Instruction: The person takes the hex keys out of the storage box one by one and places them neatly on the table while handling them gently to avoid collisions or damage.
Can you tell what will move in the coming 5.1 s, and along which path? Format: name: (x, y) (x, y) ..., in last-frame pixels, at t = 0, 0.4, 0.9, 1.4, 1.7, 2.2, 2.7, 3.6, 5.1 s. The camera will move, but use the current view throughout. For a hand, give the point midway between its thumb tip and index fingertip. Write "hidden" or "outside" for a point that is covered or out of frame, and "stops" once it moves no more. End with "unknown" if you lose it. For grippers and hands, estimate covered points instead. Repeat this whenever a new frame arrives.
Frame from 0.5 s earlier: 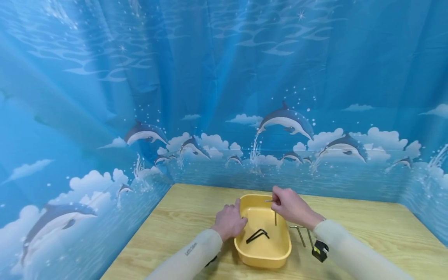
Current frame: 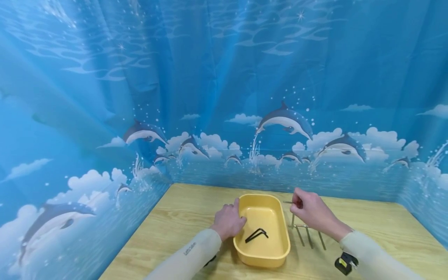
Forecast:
silver hex key: (293, 215) (311, 226) (327, 232) (333, 243) (334, 243) (333, 241) (331, 239) hidden (330, 238)
right hand: (295, 207) (312, 216) (326, 227) (329, 232) (328, 231) (328, 229) (323, 227) (281, 218) (262, 228)

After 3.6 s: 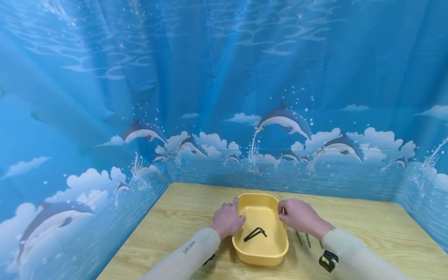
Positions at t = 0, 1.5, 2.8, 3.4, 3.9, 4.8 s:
longer black hex key: (253, 232) (253, 232) (248, 227) (254, 226) (260, 222) (276, 222)
right hand: (280, 217) (261, 227) (245, 218) (248, 218) (249, 214) (267, 214)

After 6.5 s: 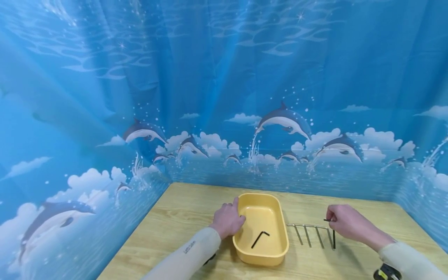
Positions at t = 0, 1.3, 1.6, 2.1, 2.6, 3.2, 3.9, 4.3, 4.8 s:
longer black hex key: (334, 233) (343, 241) (341, 240) (340, 238) (339, 238) (336, 235) stops
right hand: (329, 223) (336, 230) (335, 229) (333, 228) (331, 226) (314, 219) (276, 214) (265, 227) (265, 240)

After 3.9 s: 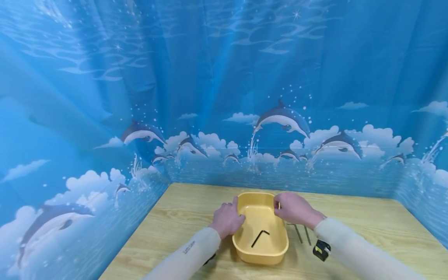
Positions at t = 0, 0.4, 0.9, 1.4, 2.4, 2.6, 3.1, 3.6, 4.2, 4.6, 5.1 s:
shorter black hex key: (258, 236) (258, 236) (258, 239) (256, 239) (255, 231) (255, 230) (257, 231) (259, 228) (263, 229) (266, 226) (272, 221)
right hand: (276, 213) (264, 226) (265, 239) (262, 234) (252, 224) (250, 224) (249, 221) (248, 220) (252, 218) (255, 216) (263, 214)

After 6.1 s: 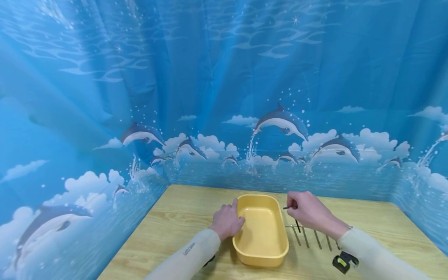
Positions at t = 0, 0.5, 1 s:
shorter black hex key: (297, 222) (320, 230) hidden
right hand: (290, 210) (311, 217) unknown

